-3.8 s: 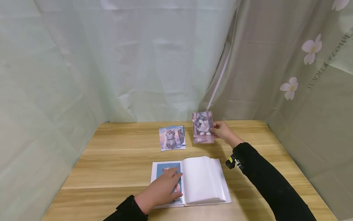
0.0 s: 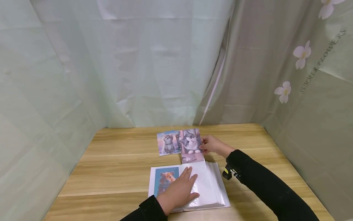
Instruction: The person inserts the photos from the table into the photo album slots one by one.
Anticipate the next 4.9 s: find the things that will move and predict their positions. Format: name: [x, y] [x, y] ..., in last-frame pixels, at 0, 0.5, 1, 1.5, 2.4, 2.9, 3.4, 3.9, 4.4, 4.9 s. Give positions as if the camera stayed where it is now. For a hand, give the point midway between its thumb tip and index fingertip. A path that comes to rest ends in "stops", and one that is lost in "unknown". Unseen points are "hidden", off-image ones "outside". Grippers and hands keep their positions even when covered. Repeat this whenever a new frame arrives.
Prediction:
pink photo of a grey-and-white cat: [191, 145] [192, 146] [190, 146] [191, 150] [192, 156] [193, 158] [193, 158] [193, 162] [194, 167] [196, 171]
right hand: [195, 148] [194, 147] [193, 147] [194, 152] [195, 159] [193, 147] [189, 145] [189, 148] [190, 152] [190, 156]

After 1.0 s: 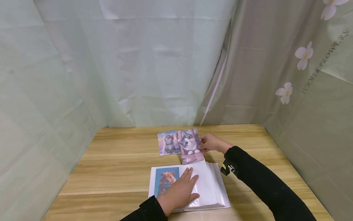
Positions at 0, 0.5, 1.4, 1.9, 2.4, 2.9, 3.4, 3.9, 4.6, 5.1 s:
pink photo of a grey-and-white cat: [191, 146] [192, 150] [193, 156] [193, 158] [194, 159] [194, 162] [195, 168] [196, 171] stops
right hand: [193, 148] [195, 153] [195, 159] [193, 147] [189, 145] [189, 148] [190, 152] [191, 156] [189, 153] [187, 155]

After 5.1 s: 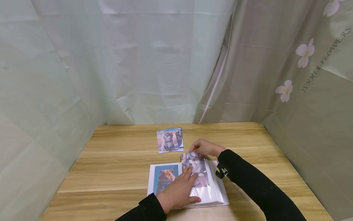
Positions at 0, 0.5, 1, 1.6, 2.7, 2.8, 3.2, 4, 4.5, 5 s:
pink photo of a grey-and-white cat: [195, 170] [195, 172] [195, 175] [196, 179] [196, 181] [196, 181] [196, 180] [193, 178] [187, 175] hidden
right hand: [187, 153] [187, 155] [187, 157] [186, 160] [187, 161] [187, 159] [189, 154] [190, 153] [191, 149] [191, 150]

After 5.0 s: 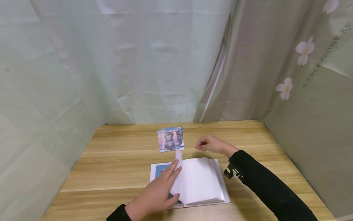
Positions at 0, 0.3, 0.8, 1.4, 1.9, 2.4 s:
left hand: [174, 182] [165, 187] [157, 194] [156, 197] stops
right hand: [192, 149] [191, 148] [191, 148] [190, 148] [178, 139] [170, 134]

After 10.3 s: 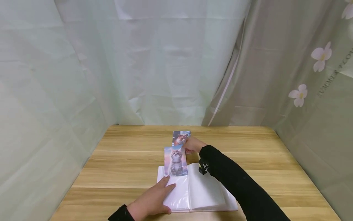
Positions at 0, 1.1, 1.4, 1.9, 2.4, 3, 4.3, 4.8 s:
pastel photo of a sitting kitten: [176, 161] [176, 168] [176, 172] [175, 178] [175, 178] [175, 178] [175, 186] [175, 187]
right hand: [177, 148] [175, 155] [176, 158] [175, 163] [173, 160] [169, 160] [169, 167] [169, 168]

